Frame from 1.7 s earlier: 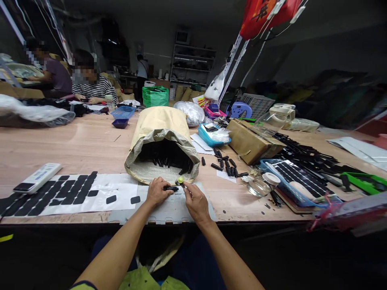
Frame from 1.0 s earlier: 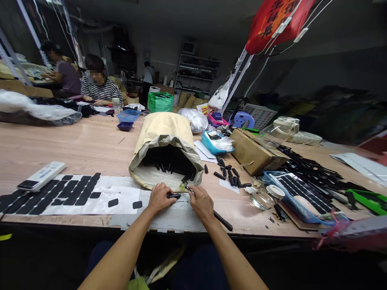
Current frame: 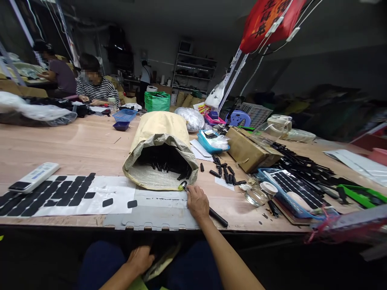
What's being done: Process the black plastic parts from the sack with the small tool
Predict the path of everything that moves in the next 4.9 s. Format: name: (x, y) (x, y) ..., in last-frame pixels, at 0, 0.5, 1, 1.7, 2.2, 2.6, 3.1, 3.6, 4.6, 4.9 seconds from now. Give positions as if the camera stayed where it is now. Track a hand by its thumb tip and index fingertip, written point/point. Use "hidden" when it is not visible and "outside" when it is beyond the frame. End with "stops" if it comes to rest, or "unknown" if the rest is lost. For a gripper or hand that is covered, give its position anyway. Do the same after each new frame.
small yellow-tipped hammer with black handle: (203, 205) (203, 205) (203, 205) (196, 207) (187, 208) (200, 203) stops
black plastic part: hidden hidden (171, 182) (168, 194) (168, 194) (169, 194) (173, 215) hidden hidden hidden
right hand: (189, 192)/(187, 187) (190, 192)/(187, 190) (190, 192)/(187, 190) (187, 194)/(183, 189) (179, 196)/(175, 192) (188, 189)/(184, 184) (190, 190)/(187, 186) stops

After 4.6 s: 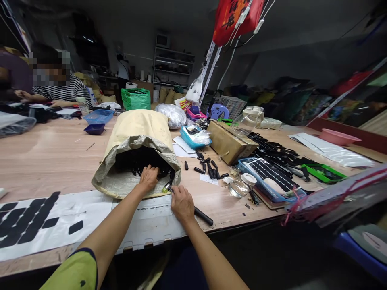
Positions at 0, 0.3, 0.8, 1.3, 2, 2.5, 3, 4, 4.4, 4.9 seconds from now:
small yellow-tipped hammer with black handle: (188, 205) (187, 206) (188, 208) (174, 215) (188, 209) (187, 207) (186, 207) (187, 208) (187, 208) (174, 209)
black plastic part: hidden (154, 192) (153, 200) (152, 199) (152, 201) (158, 283) hidden hidden hidden hidden
left hand: (156, 177)/(159, 175) (152, 194)/(153, 192) (151, 201)/(151, 199) (151, 202)/(152, 200) (151, 202)/(151, 201) (152, 286)/(153, 277) outside/(156, 289) (150, 194)/(151, 192) stops
right hand: (174, 194)/(172, 190) (174, 194)/(172, 189) (174, 194)/(170, 189) (164, 203)/(160, 197) (174, 194)/(171, 190) (172, 195)/(171, 190) (172, 195)/(171, 190) (173, 195)/(171, 190) (173, 193)/(171, 189) (165, 196)/(161, 192)

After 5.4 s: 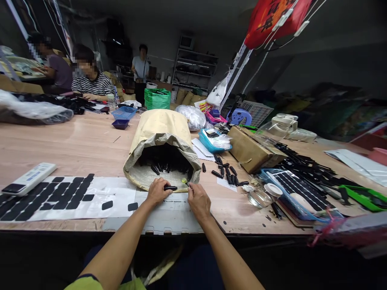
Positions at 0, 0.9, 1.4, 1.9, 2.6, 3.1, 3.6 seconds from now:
small yellow-tipped hammer with black handle: (198, 201) (206, 207) (206, 207) (205, 206) (196, 205) (190, 204) (203, 206)
black plastic part: hidden hidden hidden (166, 179) (172, 189) stops
left hand: (170, 191)/(170, 189) (152, 251)/(153, 240) (160, 169)/(159, 172) (165, 182)/(167, 178) (171, 192)/(173, 188) stops
right hand: (191, 189)/(188, 185) (192, 191)/(191, 187) (192, 191)/(191, 187) (192, 191)/(191, 188) (189, 192)/(184, 185) (181, 191)/(178, 185) (190, 189)/(188, 186)

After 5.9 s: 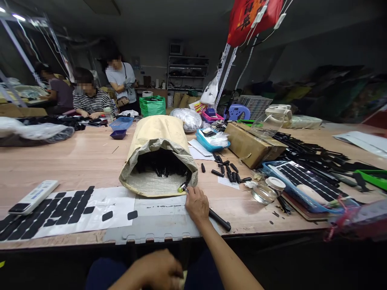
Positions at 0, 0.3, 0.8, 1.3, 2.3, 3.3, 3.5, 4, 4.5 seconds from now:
small yellow-tipped hammer with black handle: (204, 207) (204, 207) (204, 208) (204, 208) (188, 213) (203, 209) stops
black plastic part: hidden hidden hidden (166, 198) (166, 197) (174, 277) (164, 272) hidden hidden
right hand: (188, 194)/(188, 191) (189, 194)/(187, 191) (189, 195)/(188, 191) (189, 194)/(187, 190) (178, 201)/(174, 195) (188, 195)/(187, 191) stops

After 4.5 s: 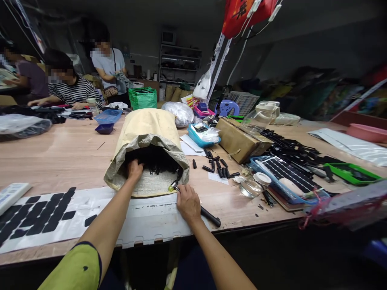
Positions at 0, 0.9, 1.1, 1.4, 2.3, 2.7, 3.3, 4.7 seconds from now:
small yellow-tipped hammer with black handle: (195, 205) (191, 207) (182, 205) (179, 204) (193, 207) stops
black plastic part: hidden (156, 191) (157, 191) (157, 191) (156, 199) hidden hidden hidden
left hand: (143, 164)/(141, 161) (157, 194)/(157, 191) (157, 194)/(157, 191) (157, 195)/(158, 191) (158, 204)/(158, 201) (152, 271)/(154, 258) (153, 191)/(154, 191) (152, 189)/(154, 186)
right hand: (180, 192)/(178, 189) (179, 191)/(176, 186) (173, 191)/(169, 187) (169, 192)/(165, 188) (178, 193)/(177, 189) stops

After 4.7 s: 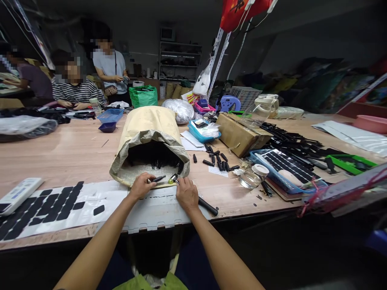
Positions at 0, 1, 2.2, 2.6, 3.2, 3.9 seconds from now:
small yellow-tipped hammer with black handle: (193, 196) (181, 195) (194, 196) stops
black plastic part: (158, 179) (160, 184) (169, 264) hidden hidden hidden
left hand: (154, 182)/(156, 179) (159, 187)/(161, 183) (165, 265)/(169, 257) (157, 250)/(156, 244) (144, 164)/(142, 165) (147, 175)/(148, 172)
right hand: (179, 185)/(178, 182) (171, 184)/(168, 182) (179, 183)/(179, 181) stops

